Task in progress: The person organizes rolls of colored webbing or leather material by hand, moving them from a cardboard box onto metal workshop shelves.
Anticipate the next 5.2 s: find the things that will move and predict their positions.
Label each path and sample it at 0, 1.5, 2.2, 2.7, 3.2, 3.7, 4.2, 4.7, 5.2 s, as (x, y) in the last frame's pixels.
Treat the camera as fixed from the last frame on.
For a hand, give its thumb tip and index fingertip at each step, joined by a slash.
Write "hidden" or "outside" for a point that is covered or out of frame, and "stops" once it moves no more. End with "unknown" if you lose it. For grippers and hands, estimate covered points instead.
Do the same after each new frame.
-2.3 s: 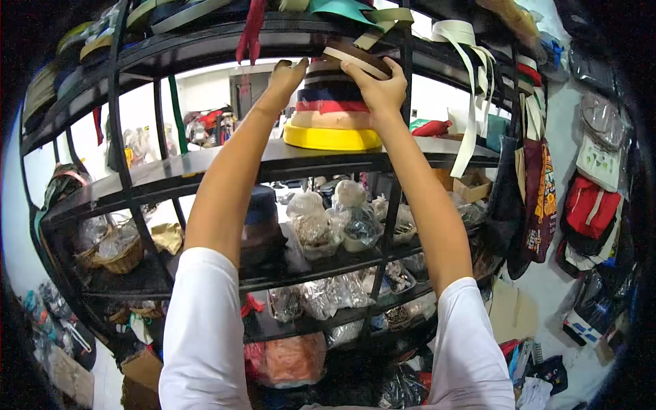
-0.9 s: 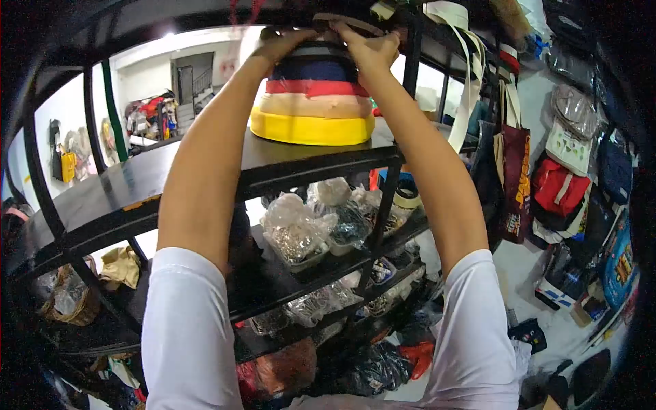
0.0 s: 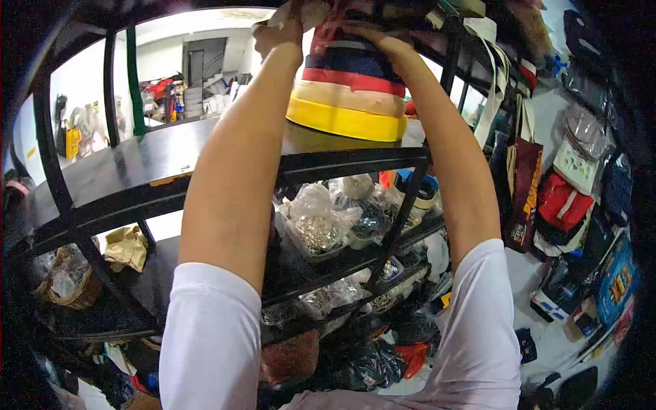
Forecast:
left hand: (303, 13)/(264, 6) (330, 36)/(322, 36) outside unknown
right hand: (344, 30)/(348, 21) (413, 89)/(429, 71) outside outside outside outside outside outside outside

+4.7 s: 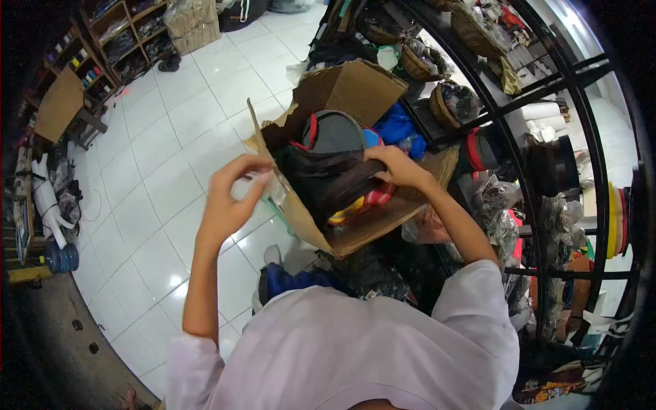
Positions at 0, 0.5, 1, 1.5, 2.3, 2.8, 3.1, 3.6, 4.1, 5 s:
large dark brown webbing roll: (340, 182) (441, 170) (440, 158) (466, 110) (487, 312) (446, 274) (385, 270) (372, 277) (375, 282) (380, 266)
left hand: (268, 180)/(267, 165) (422, 153)/(435, 122) (426, 135)/(439, 107) (477, 75)/(517, 54) (429, 315)/(451, 256) (420, 291)/(436, 280) (375, 294)/(386, 288) (359, 307)/(365, 306) (353, 305)/(364, 300) (354, 300)/(367, 293)
right hand: (376, 176)/(368, 161) (458, 153)/(462, 134) (449, 174)/(457, 140) (437, 164)/(424, 144) (531, 186)/(511, 142) (440, 192)/(418, 185) (366, 224)/(352, 215) (395, 257)/(365, 238) (464, 178)/(450, 170) (364, 211)/(378, 158)

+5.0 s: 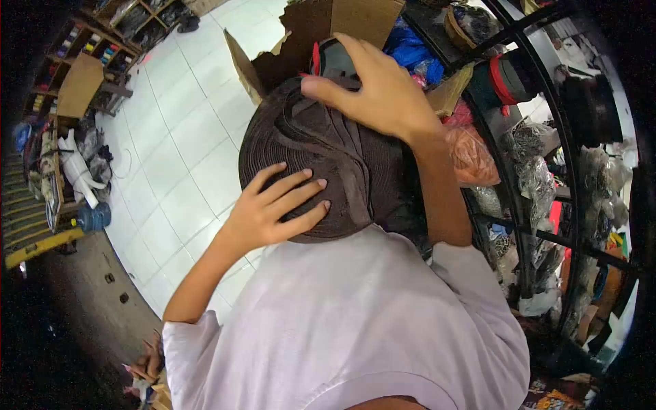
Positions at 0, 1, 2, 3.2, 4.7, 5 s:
large dark brown webbing roll: (323, 162) (308, 166) (313, 164) (322, 147) hidden hidden
left hand: (307, 213)/(322, 205) (235, 130)/(237, 119) (235, 128)/(227, 120) (260, 172)/(245, 144) unknown
right hand: (307, 97)/(331, 46) (334, 150)/(305, 129) (316, 167)/(300, 141) (380, 157)/(400, 115) unknown

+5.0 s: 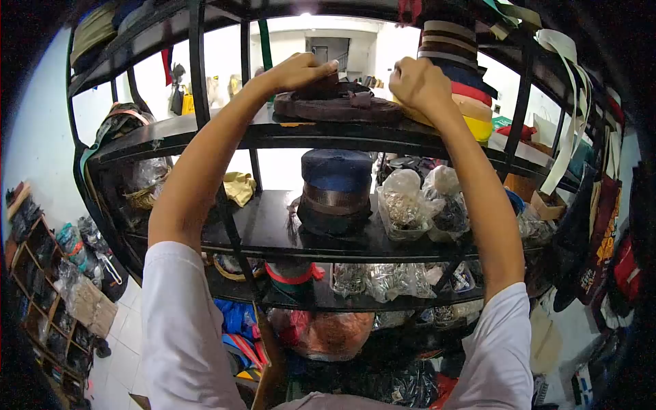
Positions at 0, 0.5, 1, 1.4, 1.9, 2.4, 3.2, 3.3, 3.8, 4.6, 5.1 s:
small yellow webbing roll: hidden (250, 384) (250, 384) (250, 384) (250, 384) (259, 388) (232, 371) (213, 367) (334, 374) (314, 48) (331, 89)
left hand: (330, 69)/(311, 80) (299, 39)/(296, 58) (263, 69)/(269, 85) (195, 393)/(194, 390) (227, 403)/(221, 387) (255, 375)/(254, 369) (234, 376)/(231, 356) (222, 366)/(217, 343) (307, 381)/(310, 331) (260, 33)/(262, 25) (302, 76)/(307, 78)
right hand: (387, 77)/(399, 70) (340, 59)/(347, 75) (392, 74)/(385, 62) (344, 365)/(347, 364) (371, 383)/(375, 382) (371, 387)/(375, 386) (326, 355)/(324, 347) (309, 350)/(306, 333) (360, 371)/(359, 334) (358, 61)/(333, 30) (359, 78)/(355, 80)

